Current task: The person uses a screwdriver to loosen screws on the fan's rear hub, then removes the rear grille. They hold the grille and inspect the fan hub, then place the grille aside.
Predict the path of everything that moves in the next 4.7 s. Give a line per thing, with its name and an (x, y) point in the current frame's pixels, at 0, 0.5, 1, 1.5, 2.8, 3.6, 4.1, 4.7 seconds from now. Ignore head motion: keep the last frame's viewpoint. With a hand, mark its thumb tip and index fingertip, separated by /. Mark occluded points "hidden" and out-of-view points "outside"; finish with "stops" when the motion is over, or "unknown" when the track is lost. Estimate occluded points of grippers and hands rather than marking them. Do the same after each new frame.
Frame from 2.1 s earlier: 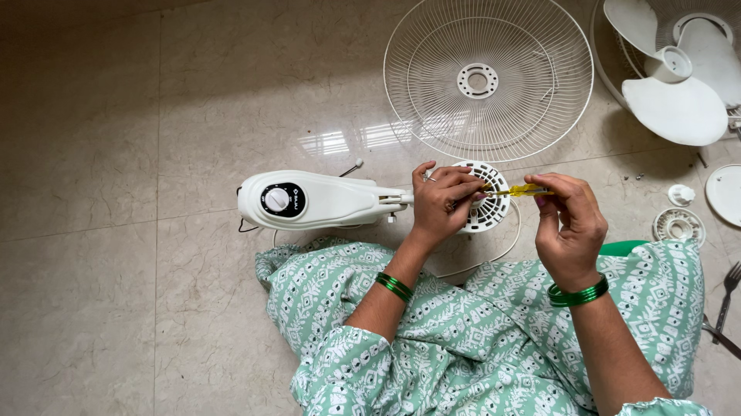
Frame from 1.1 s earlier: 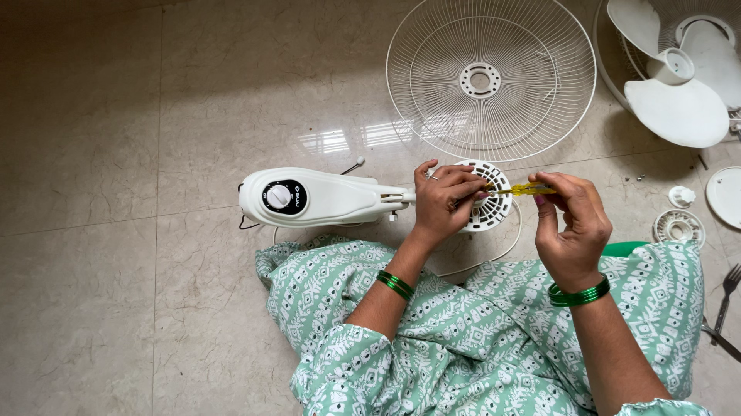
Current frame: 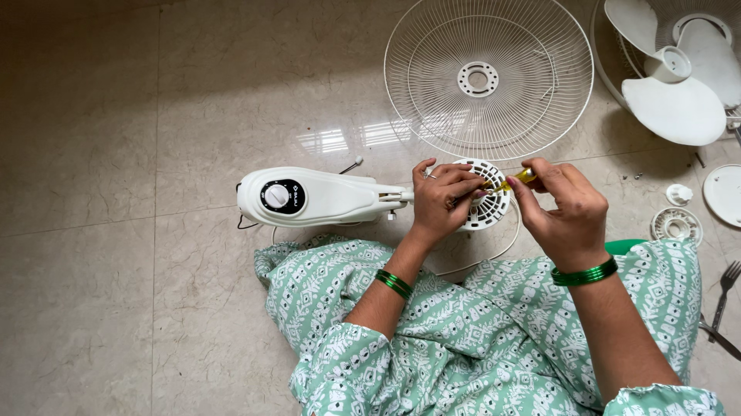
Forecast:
right hand: (513, 180)/(524, 162) (515, 171)/(526, 152) (512, 179)/(506, 159) (518, 163)/(521, 148) (505, 184)/(507, 157) (514, 181)/(515, 151) (514, 173)/(525, 162) (509, 165)/(533, 169)

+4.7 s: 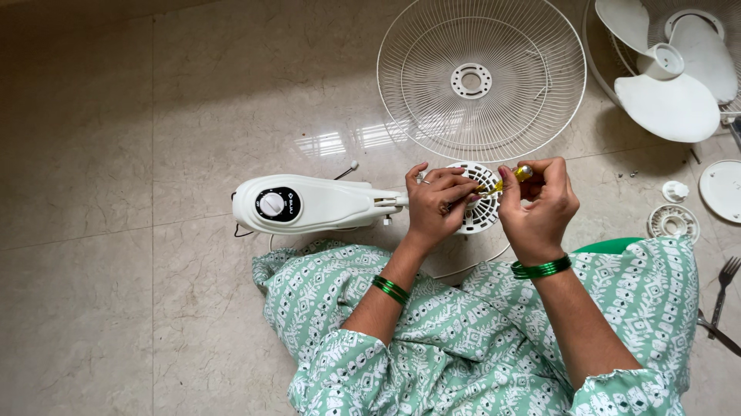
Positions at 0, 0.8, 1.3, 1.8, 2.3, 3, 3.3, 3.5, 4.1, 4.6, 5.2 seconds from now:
yellow-handled screwdriver: (505, 181) (527, 157) (502, 167) (497, 168) (488, 167) (476, 165) (478, 162) (483, 162) (483, 160) (512, 158) (412, 173)
left hand: (476, 195)/(477, 190) (470, 194)/(459, 164) (479, 204)/(463, 162) (480, 201)/(459, 153) (479, 197)/(474, 175) (474, 178)/(476, 162) (472, 178)/(481, 165) (464, 165)/(473, 151) (414, 153)/(431, 140) (414, 155)/(419, 147) (419, 179)/(415, 162)
right hand: (501, 166)/(524, 170) (546, 148)/(556, 138) (514, 158)/(524, 150) (505, 159)/(520, 158) (486, 157)/(495, 147) (478, 154)/(485, 141) (483, 168)/(471, 139) (500, 153)/(486, 140) (492, 149)/(489, 134) (526, 148)/(534, 124) (494, 196)/(504, 172)

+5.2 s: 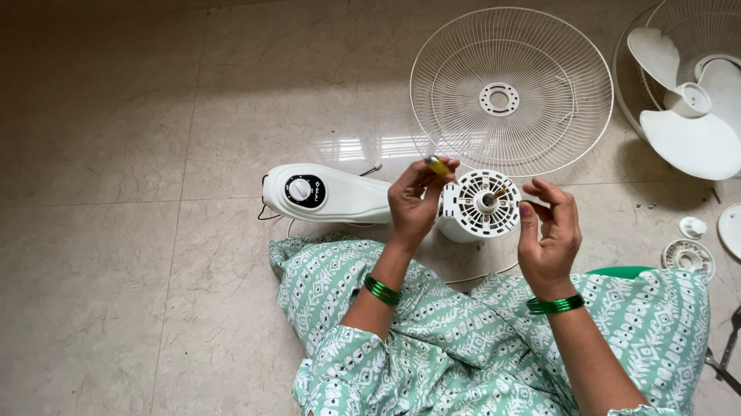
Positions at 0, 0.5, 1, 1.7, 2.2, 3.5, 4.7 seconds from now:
yellow-handled screwdriver: (443, 172) (453, 177) (458, 180) (484, 182) (489, 186) (485, 198) (593, 215)
left hand: (449, 179)/(448, 161) (463, 180)/(450, 171) (470, 183)/(458, 180) (485, 191)/(485, 177) (475, 194)/(489, 176) (464, 204)/(486, 190) (498, 261)/(502, 253)
right hand: (521, 202)/(534, 180) (498, 236)/(508, 214) (497, 237)/(506, 216) (495, 238)/(505, 216) (495, 238)/(505, 216) (500, 240)/(507, 218) (606, 212)/(604, 208)

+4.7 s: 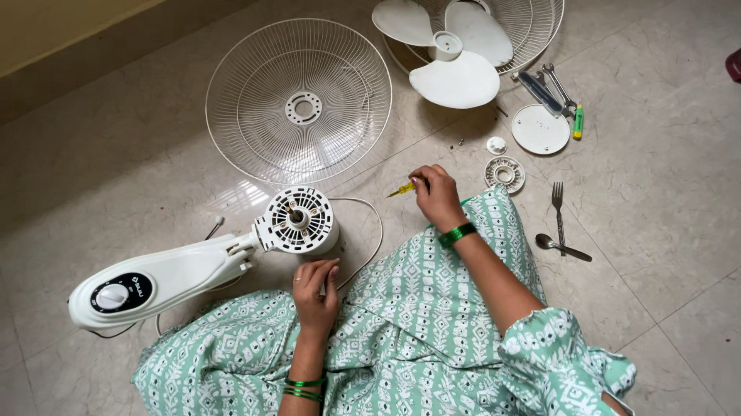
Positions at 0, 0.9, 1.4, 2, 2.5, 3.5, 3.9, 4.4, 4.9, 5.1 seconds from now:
white wire rear fan grille: (303, 109) (303, 109) (303, 109) (303, 109) (303, 109) (303, 109) (308, 104) (297, 81) (289, 106) (279, 167)
round white slotted plastic lock nut: (504, 174) (437, 190) (386, 201) (366, 234) (362, 245) (453, 186) (481, 167) stops
left hand: (335, 269)/(335, 261) (336, 265)/(339, 262) (343, 267)/(341, 263) (353, 270)/(335, 249) (358, 273)/(334, 246) (346, 263)/(340, 255) (330, 254)/(328, 255) (311, 255)/(310, 251) (230, 277)/(222, 250) (180, 313)/(166, 276)
right hand: (415, 180)/(413, 178) (476, 175)/(517, 158) (408, 185)/(376, 181) (383, 205)/(347, 219) (377, 225)/(353, 229) (440, 153)/(462, 129) (376, 128)/(374, 132) (376, 124)/(369, 122) (418, 172)/(402, 158) (421, 219)/(408, 200)

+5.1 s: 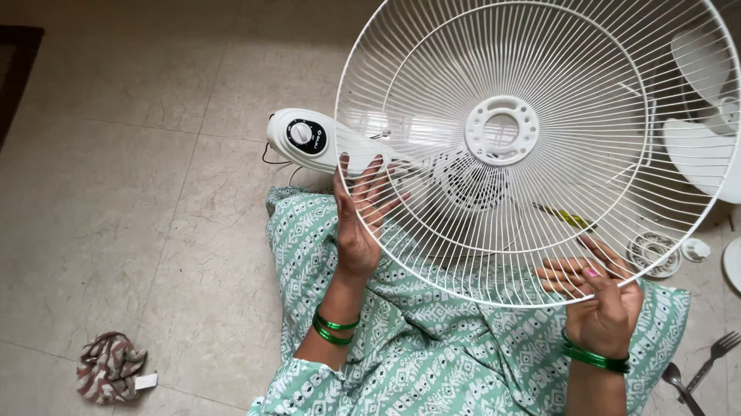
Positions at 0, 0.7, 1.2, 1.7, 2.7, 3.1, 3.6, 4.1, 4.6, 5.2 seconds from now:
white wire rear fan grille: (501, 131) (479, 171) (472, 178) stops
left hand: (347, 197)/(345, 157) (366, 224)/(336, 181) (369, 231)/(341, 189) (371, 239)/(339, 193) (392, 268)/(356, 234) (393, 271)/(360, 244) (366, 247)/(344, 215) (354, 222)/(342, 192) (358, 219)/(347, 185) (358, 219)/(352, 181)
right hand: (590, 271)/(585, 242) (574, 300)/(566, 269) (559, 298)/(552, 268) (562, 302)/(555, 273) (603, 272)/(596, 254) (597, 262)/(594, 248) (572, 289)/(579, 265) (540, 308)/(558, 281) (519, 314)/(540, 292) (612, 284)/(626, 269)

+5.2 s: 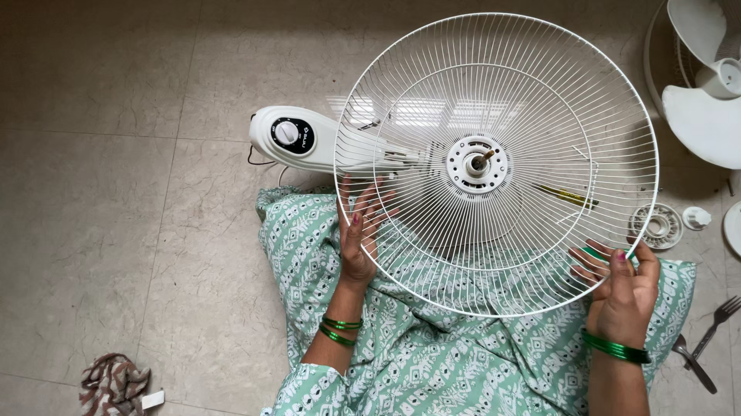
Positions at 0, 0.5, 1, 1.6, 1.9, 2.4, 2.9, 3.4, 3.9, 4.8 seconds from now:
white wire rear fan grille: (477, 165) (478, 167) (476, 166) (478, 167) (489, 164) (557, 153) (696, 103) (677, 108) (677, 112) (484, 157)
left hand: (357, 214)/(346, 174) (357, 217)/(349, 175) (352, 223)/(348, 177) (341, 232)/(359, 177) (374, 234)/(361, 174) (418, 271)/(393, 169) (437, 193)/(425, 145) (455, 187)/(453, 143) (454, 190)/(454, 149) (318, 223)/(359, 167)
right hand: (620, 252)/(631, 236) (610, 259)/(625, 250) (612, 253)/(622, 244) (621, 243)/(596, 217) (621, 250)/(620, 215) (694, 275)/(688, 231) (708, 228)/(705, 201) (717, 240)/(718, 222) (712, 249)/(706, 234) (624, 241)/(615, 206)

